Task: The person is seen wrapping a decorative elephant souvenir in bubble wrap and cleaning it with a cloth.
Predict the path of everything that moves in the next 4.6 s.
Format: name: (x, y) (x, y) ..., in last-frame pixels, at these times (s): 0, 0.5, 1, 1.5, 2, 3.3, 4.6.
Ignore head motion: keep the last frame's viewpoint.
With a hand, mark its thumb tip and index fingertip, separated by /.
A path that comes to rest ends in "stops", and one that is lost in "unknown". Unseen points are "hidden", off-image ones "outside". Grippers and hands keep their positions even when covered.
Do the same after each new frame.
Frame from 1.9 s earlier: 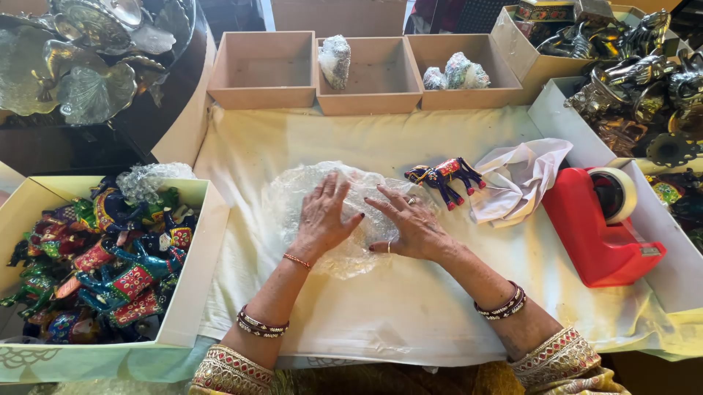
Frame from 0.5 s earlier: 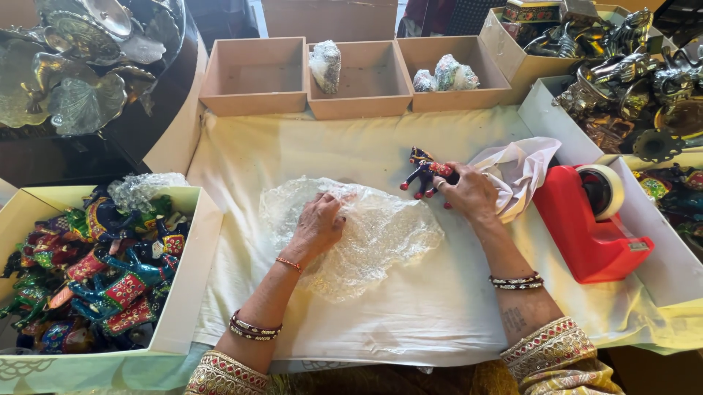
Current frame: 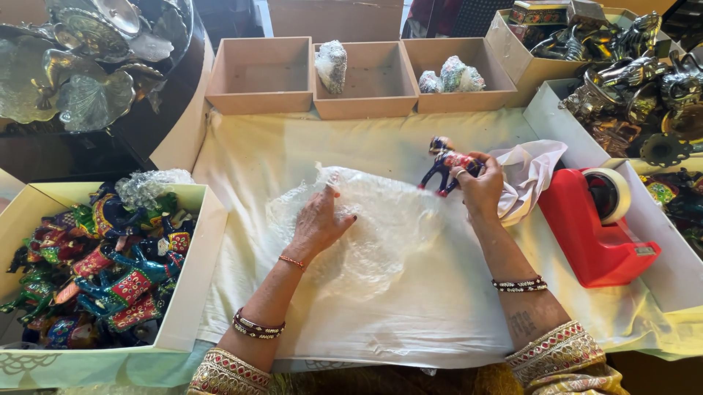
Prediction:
dark blue painted animal figurine: (455, 166) (381, 211) (378, 206) (416, 178) (367, 218) stops
clear bubble wrap sheet: (357, 228) (357, 243) (358, 248) (365, 245) stops
left hand: (353, 218)/(334, 195) (352, 216)/(333, 173) (341, 204)/(338, 176) (366, 242)/(366, 200) (327, 191)/(326, 178) (329, 199)/(325, 165) (320, 192)/(325, 192)
right hand: (452, 170)/(466, 157) (393, 224)/(402, 192) (389, 213)/(388, 194) (432, 180)/(437, 165) (379, 221)/(378, 201) (387, 214)/(388, 201) (378, 237)/(374, 209)

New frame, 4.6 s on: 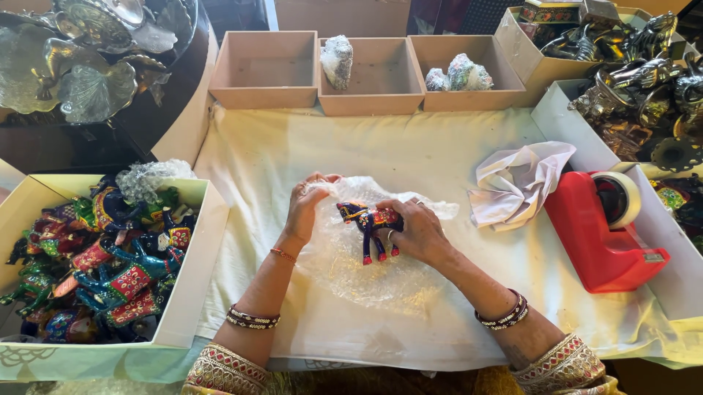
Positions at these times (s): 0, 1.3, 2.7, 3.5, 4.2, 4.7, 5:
dark blue painted animal figurine: (375, 222) (380, 227) (378, 205) (376, 210) (375, 213) stops
clear bubble wrap sheet: (371, 244) (375, 257) (377, 228) (375, 220) stops
left hand: (326, 189)/(331, 189) (369, 226)/(365, 219) (389, 270)/(385, 269) (374, 206)/(369, 204) (387, 228)/(370, 211) (376, 212)/(364, 203) (373, 214)/(362, 204)
right hand: (383, 236)/(380, 208) (388, 235)/(397, 220) (398, 209)/(395, 191) (384, 235)/(385, 196) (400, 217)/(391, 203) (382, 232)/(381, 207) (386, 230)/(387, 210)

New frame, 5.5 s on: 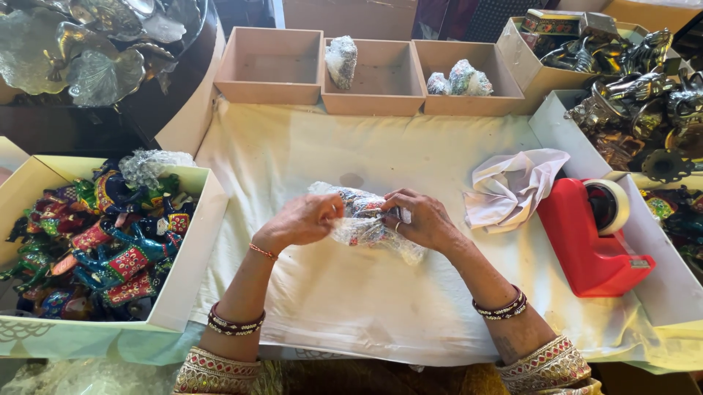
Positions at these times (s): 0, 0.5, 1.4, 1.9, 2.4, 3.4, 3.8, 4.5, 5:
dark blue painted animal figurine: (366, 214) (365, 215) (373, 216) (373, 215) (372, 213) (373, 212) (378, 217) (379, 223) (377, 223)
clear bubble wrap sheet: (364, 222) (362, 220) (373, 224) (376, 222) (372, 221) (372, 219) (376, 225) (376, 231) (371, 233)
left hand: (327, 221)/(337, 213) (328, 189)/(332, 175) (374, 217)/(369, 199) (372, 217)/(368, 199) (366, 214)/(361, 195) (367, 215)/(362, 196) (376, 222)/(367, 201) (379, 225)/(375, 208) (361, 234)/(354, 218)
right hand: (385, 221)/(385, 209) (386, 219)/(386, 209) (399, 203)/(402, 200) (413, 206)/(411, 200) (398, 237)/(403, 211) (396, 206)/(398, 202) (400, 206)/(403, 206) (386, 223)/(388, 187) (387, 219)/(386, 203)

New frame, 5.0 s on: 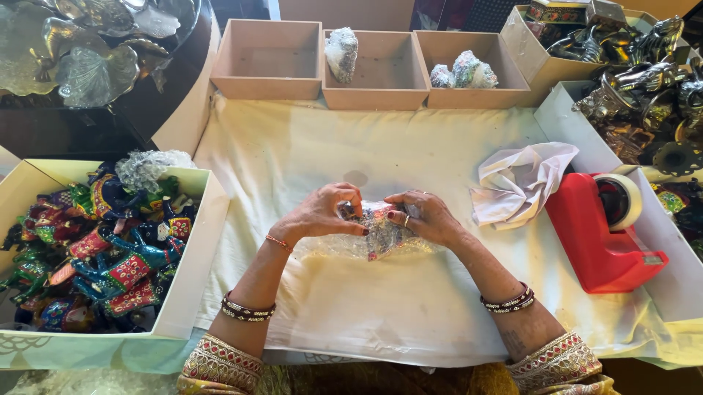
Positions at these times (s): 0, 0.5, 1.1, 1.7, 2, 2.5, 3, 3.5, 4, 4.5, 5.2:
clear bubble wrap sheet: (373, 233) (375, 232) (378, 233) (370, 230) (367, 228) (390, 230) (392, 235) (392, 234) (394, 233) (390, 228) (394, 227)
left hand: (364, 234)/(356, 218) (360, 227)/(355, 220) (383, 225)/(378, 203) (328, 241)/(317, 226) (326, 223)/(317, 225) (374, 197)/(366, 197) (394, 197)/(371, 214) (385, 219)/(383, 211) (389, 209)/(382, 202) (371, 199)/(367, 198) (384, 223)/(382, 206)

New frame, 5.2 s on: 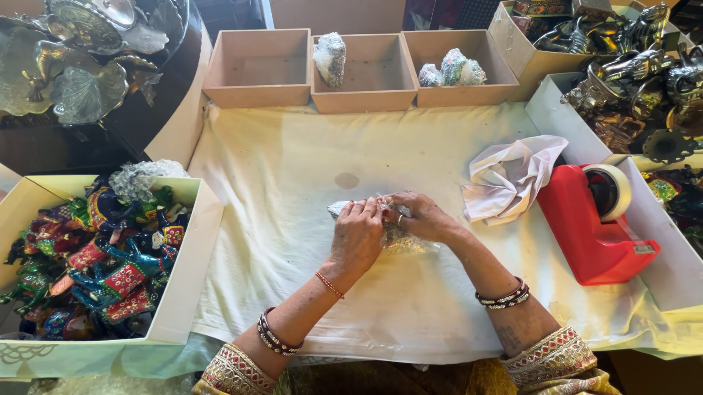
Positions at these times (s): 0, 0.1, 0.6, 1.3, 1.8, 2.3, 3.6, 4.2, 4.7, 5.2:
dark blue painted animal figurine: (383, 223) (385, 224) (391, 228) (383, 229) (384, 231) (385, 234) (388, 230) (390, 230) stops
clear bubble wrap sheet: (388, 227) (390, 228) (396, 233) (389, 232) (388, 234) (390, 236) (395, 234) (397, 234) stops
right hand: (387, 214)/(381, 200) (388, 214)/(379, 198) (390, 213)/(389, 207) (392, 213)/(390, 208) (392, 212)/(389, 207) (386, 220)/(389, 210) (401, 206)/(392, 201) (409, 201)/(401, 198) (404, 203)/(402, 200) (409, 189)/(412, 186)

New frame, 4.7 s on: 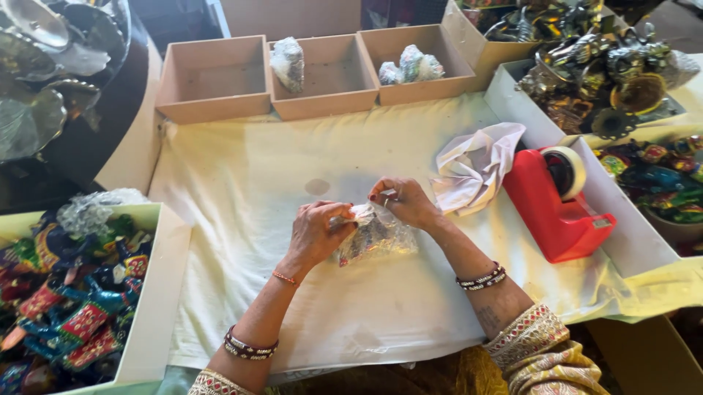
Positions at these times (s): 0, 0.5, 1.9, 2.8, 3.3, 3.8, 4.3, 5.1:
dark blue painted animal figurine: (369, 229) (370, 230) (364, 233) (358, 228) (352, 206) (351, 206) (345, 205) (341, 205)
clear bubble wrap sheet: (375, 233) (375, 234) (370, 236) (363, 231) (354, 208) (352, 208) (348, 208) (345, 209)
left hand: (352, 227)/(349, 214) (353, 225)/(350, 210) (353, 220)/(353, 210) (358, 218)/(325, 179) (361, 209)/(354, 196) (357, 210)/(343, 191) (351, 206)/(337, 191) (349, 205)/(334, 193)
right hand: (376, 200)/(374, 197) (379, 185)/(382, 183) (361, 204)/(356, 192) (355, 209)/(352, 202) (367, 199)/(362, 194) (365, 200)/(360, 184) (360, 200)/(357, 194) (359, 211)/(359, 205)

